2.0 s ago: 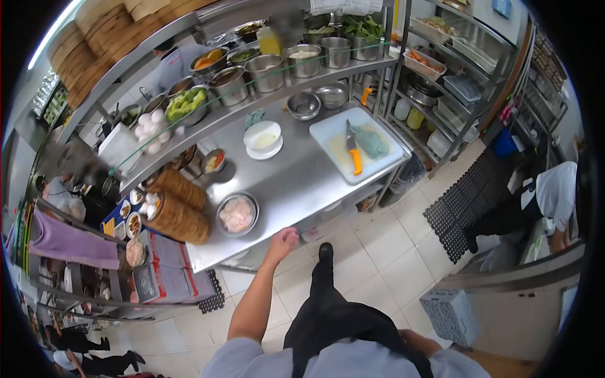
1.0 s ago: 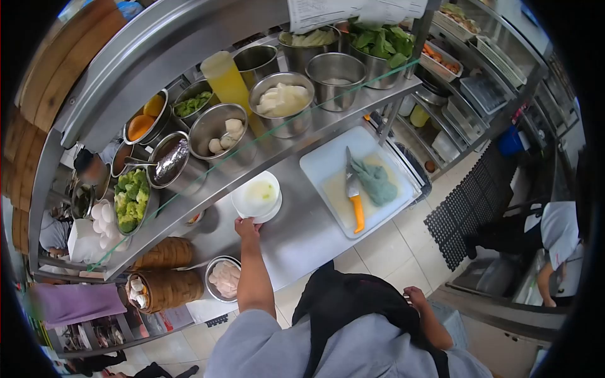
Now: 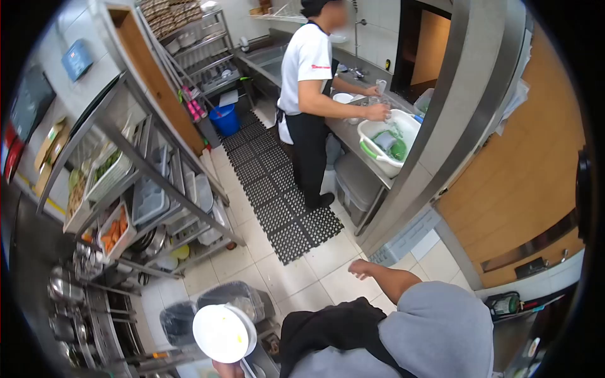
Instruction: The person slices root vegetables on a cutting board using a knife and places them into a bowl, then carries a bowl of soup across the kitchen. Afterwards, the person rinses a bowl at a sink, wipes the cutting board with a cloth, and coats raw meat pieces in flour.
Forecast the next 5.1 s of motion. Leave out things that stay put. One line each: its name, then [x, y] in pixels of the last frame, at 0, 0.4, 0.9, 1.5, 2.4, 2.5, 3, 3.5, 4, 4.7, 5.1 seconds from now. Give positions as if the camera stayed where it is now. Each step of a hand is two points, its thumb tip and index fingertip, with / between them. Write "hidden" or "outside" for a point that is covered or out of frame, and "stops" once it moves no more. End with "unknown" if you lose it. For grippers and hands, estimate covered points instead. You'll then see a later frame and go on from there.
stacked white bowls: [224, 333] [243, 194] [265, 144] [295, 148] [362, 95] [366, 92] [377, 93] [378, 89] [364, 95] [353, 114] [354, 113]
left hand: [219, 346]/[218, 339] [230, 212]/[232, 208] [253, 163]/[253, 161] [280, 164]/[280, 161] [343, 122]/[344, 117] [347, 118]/[348, 114] [357, 116]/[357, 112] [360, 111]/[359, 108] [346, 112]/[346, 110] [340, 118]/[339, 119] [335, 121]/[335, 120]
right hand: [347, 271]/[348, 271] [304, 107]/[312, 93] [306, 101]/[309, 104] [306, 105]/[309, 105] [390, 113]/[381, 120] [395, 109]/[384, 116] [403, 111]/[394, 117] [403, 105]/[394, 111] [383, 103]/[377, 110] [365, 114]/[364, 119] [370, 111]/[369, 117]

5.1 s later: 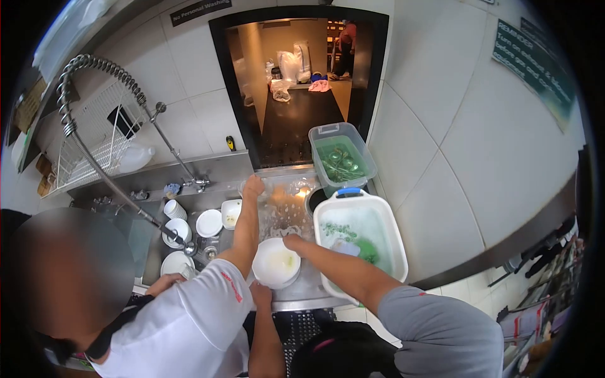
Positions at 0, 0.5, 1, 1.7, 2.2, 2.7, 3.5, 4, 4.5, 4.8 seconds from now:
stacked white bowls: [276, 263] [278, 276] hidden hidden hidden hidden hidden hidden hidden hidden
orange-handled knife: hidden hidden hidden hidden hidden hidden [520, 358] [519, 365] hidden outside
teal cleaning cloth: hidden hidden hidden outside hidden hidden [504, 374] outside hidden hidden
left hand: [259, 284]/[255, 281] [307, 359]/[309, 357] [377, 355]/[372, 352] unknown
right hand: [283, 237]/[284, 239] [400, 327]/[384, 322] outside outside unknown

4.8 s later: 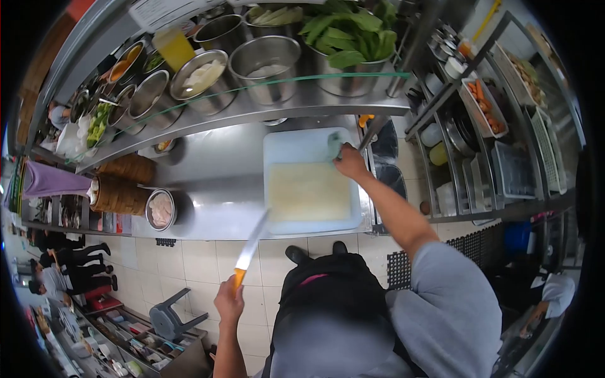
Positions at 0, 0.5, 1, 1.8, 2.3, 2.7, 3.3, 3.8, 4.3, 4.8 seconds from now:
orange-handled knife: [247, 255] [296, 184] [306, 181] stops
teal cleaning cloth: [335, 146] [350, 192] [342, 192] stops
plastic tray of flour: hidden hidden hidden hidden hidden hidden [64, 216] [64, 216] [63, 215] [58, 238]
left hand: [241, 286]/[234, 276] [290, 214]/[282, 203] [269, 290]/[264, 287] [203, 333]/[203, 329] [178, 337]/[180, 336] [163, 326]/[166, 326] [89, 278]/[91, 277] [63, 237]/[65, 236] [62, 225]/[63, 227] [60, 247]/[60, 249]
right hand: [335, 160]/[338, 151] [349, 206]/[351, 190] [321, 211]/[314, 193] [168, 287]/[165, 283] [121, 276]/[121, 275] [95, 271]/[96, 270] [117, 239]/[120, 238] [87, 235]/[89, 235] [89, 244]/[91, 245] [104, 261]/[106, 263]

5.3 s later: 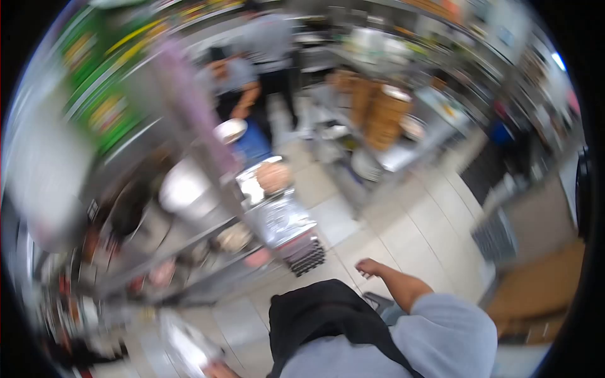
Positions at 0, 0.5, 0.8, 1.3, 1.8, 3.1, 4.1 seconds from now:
plastic tray of flour: [189, 348] [290, 303] [319, 280] [387, 224] [421, 130] [433, 107] [433, 107]
metal bowl of raw meat: [411, 128] [411, 128] [411, 128] [423, 131] [458, 120] [457, 96] [422, 125]
steel mixing bowl: [417, 128] [417, 128] [417, 128] [426, 129] [459, 119] [453, 101] [442, 100]
left hand: [193, 349]/[201, 343] [293, 244]/[296, 250] [334, 219]/[332, 227] [409, 227]/[397, 235] [440, 139]/[434, 136] [458, 94]/[458, 96] [428, 132]/[427, 136]
right hand: [355, 268]/[354, 269] [419, 203]/[416, 202] [435, 140]/[433, 144] [434, 133]/[434, 134] [465, 123]/[467, 123] [458, 101]/[460, 102] [454, 112]/[454, 113]

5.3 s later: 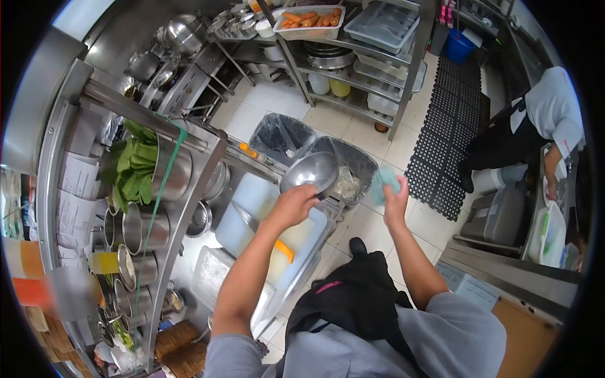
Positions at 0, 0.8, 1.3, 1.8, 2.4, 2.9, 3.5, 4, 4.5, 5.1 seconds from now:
teal cleaning cloth: [384, 185] [276, 195] [278, 201] stops
steel mixing bowl: [310, 175] [241, 244] stops
raw meat piece: hidden hidden hidden [207, 323] [226, 288] [217, 298] [240, 302] [241, 305] [239, 299] [246, 296]
left hand: [315, 202]/[314, 199] [259, 265]/[258, 257] [225, 324]/[213, 318] [202, 321]/[203, 314] [228, 304]/[225, 294] [212, 328]/[211, 324] [220, 339]/[217, 335] [218, 337]/[214, 333] [226, 327]/[216, 319] [224, 327]/[216, 321]
right hand: [382, 185]/[389, 180] [279, 198]/[279, 186] [238, 269]/[235, 266] [217, 302]/[215, 300] [233, 282]/[225, 274] [224, 308]/[211, 297] [247, 304]/[235, 301] [247, 307]/[234, 303] [241, 303]/[234, 295] [253, 297]/[245, 291]

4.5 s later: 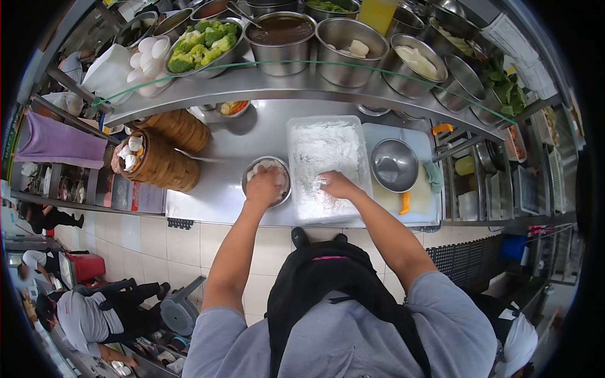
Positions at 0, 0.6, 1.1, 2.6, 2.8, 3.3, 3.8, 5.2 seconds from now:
raw meat piece: [322, 183] [333, 189] [327, 189] [327, 185] [334, 174] [391, 158] [383, 159] [396, 164]
raw meat piece: hidden hidden hidden [265, 183] [265, 184] [263, 179] [322, 191] [316, 188]
left hand: [275, 187]/[277, 169] [274, 186]/[274, 172] [268, 183]/[271, 173] [262, 184]/[258, 176] [263, 185]/[260, 175] [263, 179]/[261, 172] [319, 193]/[322, 185] [276, 188]/[279, 179]
right hand: [323, 188]/[319, 174] [342, 197]/[335, 184] [335, 197]/[327, 181] [327, 189]/[324, 178] [333, 179]/[330, 171] [390, 160]/[390, 152] [385, 164]/[385, 151] [318, 195]/[313, 188]

